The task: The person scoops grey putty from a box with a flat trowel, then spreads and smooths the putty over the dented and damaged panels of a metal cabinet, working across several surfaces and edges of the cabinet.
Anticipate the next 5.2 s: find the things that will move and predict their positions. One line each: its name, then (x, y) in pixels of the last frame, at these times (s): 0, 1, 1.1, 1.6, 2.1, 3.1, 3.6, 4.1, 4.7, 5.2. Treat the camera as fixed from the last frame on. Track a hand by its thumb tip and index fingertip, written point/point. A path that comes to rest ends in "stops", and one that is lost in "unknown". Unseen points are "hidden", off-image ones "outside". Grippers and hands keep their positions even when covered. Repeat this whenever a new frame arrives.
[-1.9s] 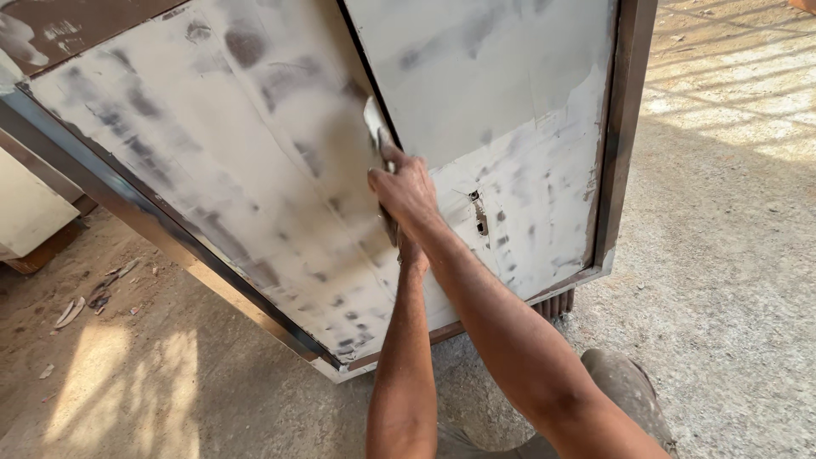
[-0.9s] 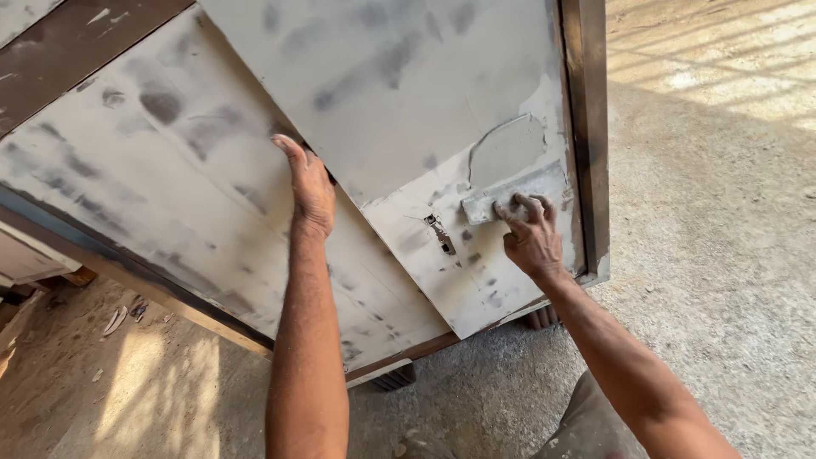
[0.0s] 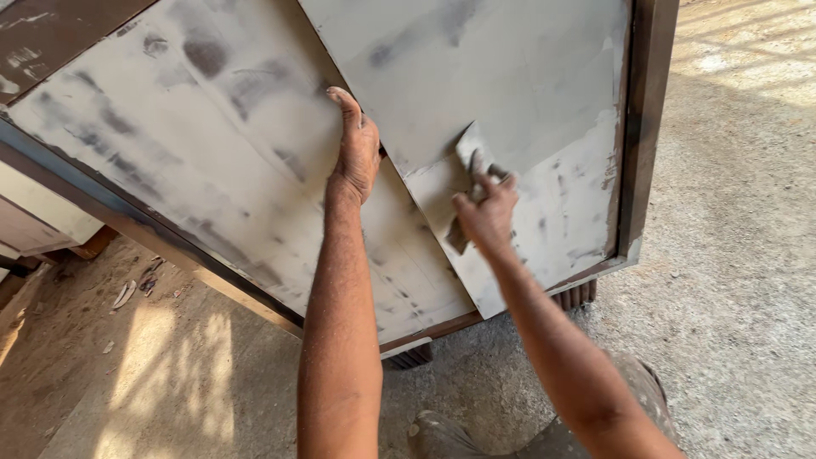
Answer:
flat putty trowel: (474, 172) (578, 88) (544, 106) (412, 216) (505, 263) (483, 266) (542, 224) (558, 219) (460, 261) (467, 255)
grey cabinet door with lock cutout: (491, 121) (488, 116) (487, 122) (493, 131) (499, 148) stops
left hand: (333, 91)/(352, 95) (337, 78)/(350, 118) (338, 78)/(343, 96) (340, 88)/(337, 82) (401, 255)/(397, 261) (488, 313)/(496, 310) (555, 300)/(544, 278) (554, 291)/(554, 279) (467, 309)/(475, 311) (471, 302)/(486, 298)
right hand: (451, 188)/(467, 158) (573, 106)/(581, 68) (537, 123)/(550, 96) (402, 242)/(411, 213) (518, 274)/(506, 249) (517, 240)/(526, 204) (533, 354)/(492, 293) (545, 331)/(501, 309) (564, 248)/(571, 205) (512, 254)/(502, 231)

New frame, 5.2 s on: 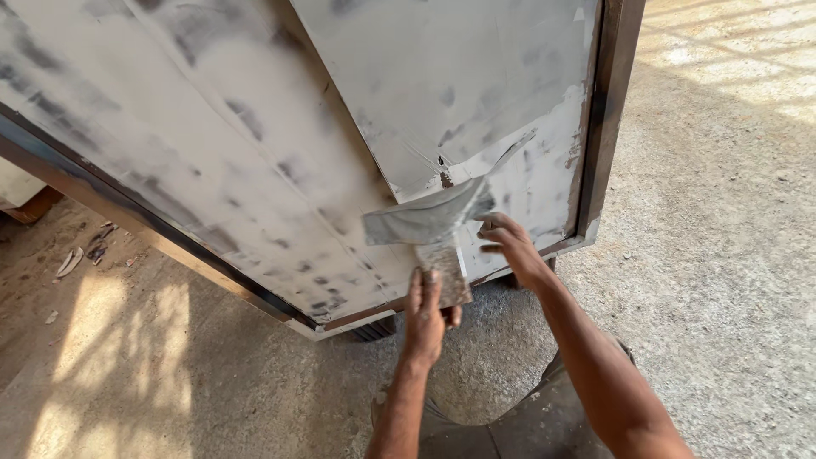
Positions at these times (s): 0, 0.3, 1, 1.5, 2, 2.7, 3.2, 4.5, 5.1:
flat putty trowel: (431, 227) (529, 227) (526, 165) (521, 158) (539, 144) (486, 215) (570, 122) (421, 210) (453, 191)
grey cabinet door with lock cutout: (465, 96) (465, 96) (478, 66) (464, 66) (458, 68) (453, 63) (451, 65) (465, 116) (468, 120)
left hand: (433, 273)/(448, 270) (487, 255)/(501, 275) (312, 151)/(341, 142) (312, 146)/(337, 146) (320, 143)/(339, 143) (315, 152)/(346, 146) (314, 152)/(351, 144) (359, 138)/(364, 132) (353, 139)/(359, 130)
right hand: (476, 229)/(468, 205) (522, 255)/(531, 216) (515, 191)/(498, 154) (519, 195)/(529, 155) (517, 171)/(537, 138) (465, 226)/(487, 193) (552, 157)/(560, 122) (386, 232)/(406, 205) (436, 224)/(454, 191)

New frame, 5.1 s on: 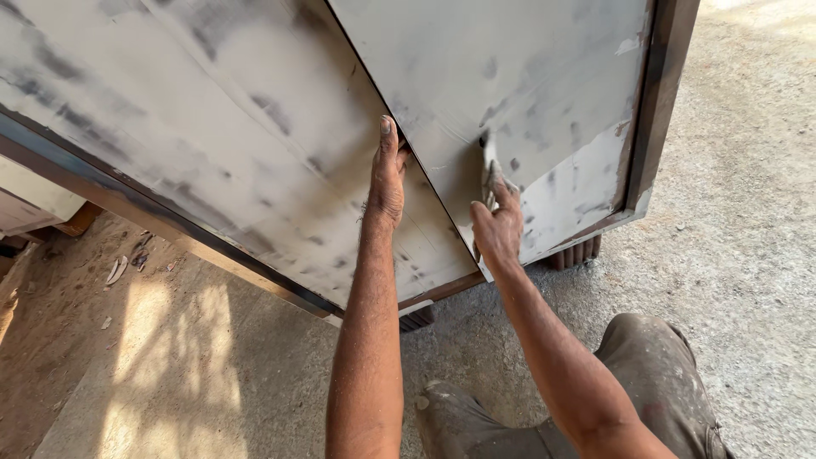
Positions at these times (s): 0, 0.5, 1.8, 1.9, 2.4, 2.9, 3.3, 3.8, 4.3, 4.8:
flat putty trowel: (491, 172) (420, 234) (557, 208) (561, 219) (572, 169) (481, 232) (490, 277) (627, 136) (510, 200) (529, 253)
grey cabinet door with lock cutout: (516, 89) (511, 93) (450, 106) (456, 100) (476, 111) (506, 136) (509, 143) (484, 108) (498, 125) (493, 120)
left hand: (383, 125)/(386, 115) (379, 129)/(379, 120) (352, 193)/(387, 167) (357, 188)/(390, 159) (366, 177)/(408, 153) (383, 175)/(431, 147) stops
right hand: (474, 209)/(491, 172) (422, 267)/(425, 231) (550, 229)/(543, 197) (563, 232)/(556, 202) (561, 199)/(570, 167) (448, 249)/(468, 227) (468, 279)/(493, 251) (610, 162)/(631, 132) (506, 235)/(510, 214) (521, 274)/(531, 241)

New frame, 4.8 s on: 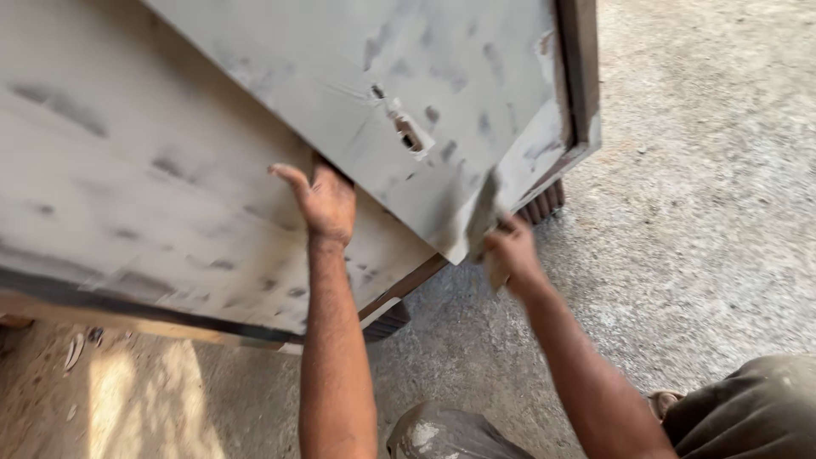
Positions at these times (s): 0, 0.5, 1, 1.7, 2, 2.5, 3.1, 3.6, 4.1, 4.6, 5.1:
flat putty trowel: (485, 217) (545, 109) (457, 221) (536, 192) (557, 88) (473, 202) (504, 252) (544, 184) (537, 166) (536, 185) (474, 254)
grey cabinet door with lock cutout: (395, 70) (367, 71) (390, 103) (390, 93) (371, 80) (371, 95) (370, 91) (355, 85) (353, 86) (369, 102) (376, 101)
left hand: (274, 167)/(338, 128) (309, 198)/(366, 174) (318, 198)/(372, 168) (320, 202)/(357, 162) (316, 206)/(343, 168) (314, 207)/(341, 171) (319, 212)/(348, 177) (323, 236)/(355, 208) (333, 233)/(363, 210) (335, 252)/(381, 223) (341, 248)/(390, 220)
right hand: (480, 242)/(484, 203) (531, 146)/(548, 110) (424, 235)/(462, 229) (516, 216)/(537, 189) (553, 134)/(561, 100) (473, 234)/(468, 215) (515, 261)/(502, 232) (556, 173)/(563, 175) (550, 153)/(546, 155) (514, 213)/(527, 187) (446, 278)/(476, 244)

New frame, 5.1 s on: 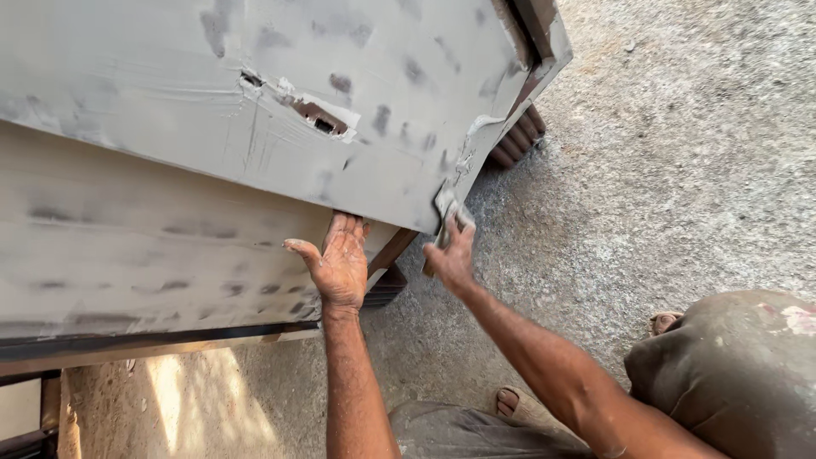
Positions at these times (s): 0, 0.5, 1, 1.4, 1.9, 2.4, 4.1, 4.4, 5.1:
flat putty trowel: (449, 212) (511, 192) (530, 48) (488, 131) (458, 189) (409, 289) hidden hidden outside
grey cabinet door with lock cutout: (287, 70) (302, 92) (319, 115) (342, 116) (347, 126) (363, 136) outside stops
beige mottled cabinet door: (140, 242) (140, 242) (140, 242) (140, 242) (140, 242) (140, 242) outside outside outside
left hand: (285, 247)/(347, 197) (315, 233)/(356, 196) (345, 215)/(364, 187) (346, 206)/(378, 205) (342, 209)/(368, 188) (333, 219)/(346, 197) (268, 217)/(243, 186) (279, 172)/(261, 117) outside
right hand: (422, 244)/(450, 200) (495, 213)/(508, 181) (522, 76)/(513, 29) (484, 162)/(477, 133) (456, 225)/(451, 188) (425, 306)/(404, 286) (549, 6)/outside (553, 98)/(593, 13) (71, 327)/outside

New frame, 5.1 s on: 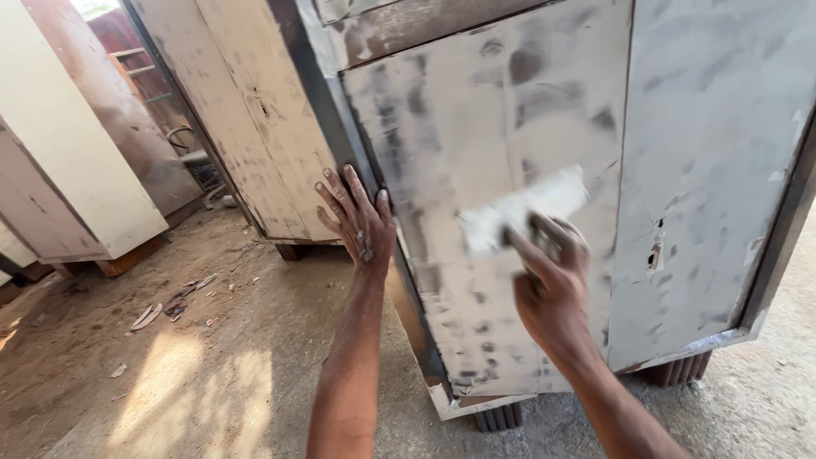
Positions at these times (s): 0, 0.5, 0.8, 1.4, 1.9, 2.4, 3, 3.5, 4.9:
flat putty trowel: (523, 213) (448, 93) (496, 168) (467, 113) (410, 115) (441, 108) (560, 74) (689, 30) (476, 90)
left hand: (386, 181)/(348, 154) (398, 186)/(359, 160) (398, 186)/(356, 173) (398, 185)/(351, 172) (400, 186)/(355, 173) (402, 187)/(356, 173) (393, 196)/(358, 186) (390, 200)/(359, 190) (402, 190)/(356, 178)
right hand: (529, 272)/(508, 233) (428, 155)/(409, 91) (502, 211)/(471, 183) (510, 164)/(473, 144) (446, 149)/(418, 144) (467, 144)/(440, 140) (586, 107)/(549, 109) (712, 96)/(675, 68) (507, 137)/(486, 120)

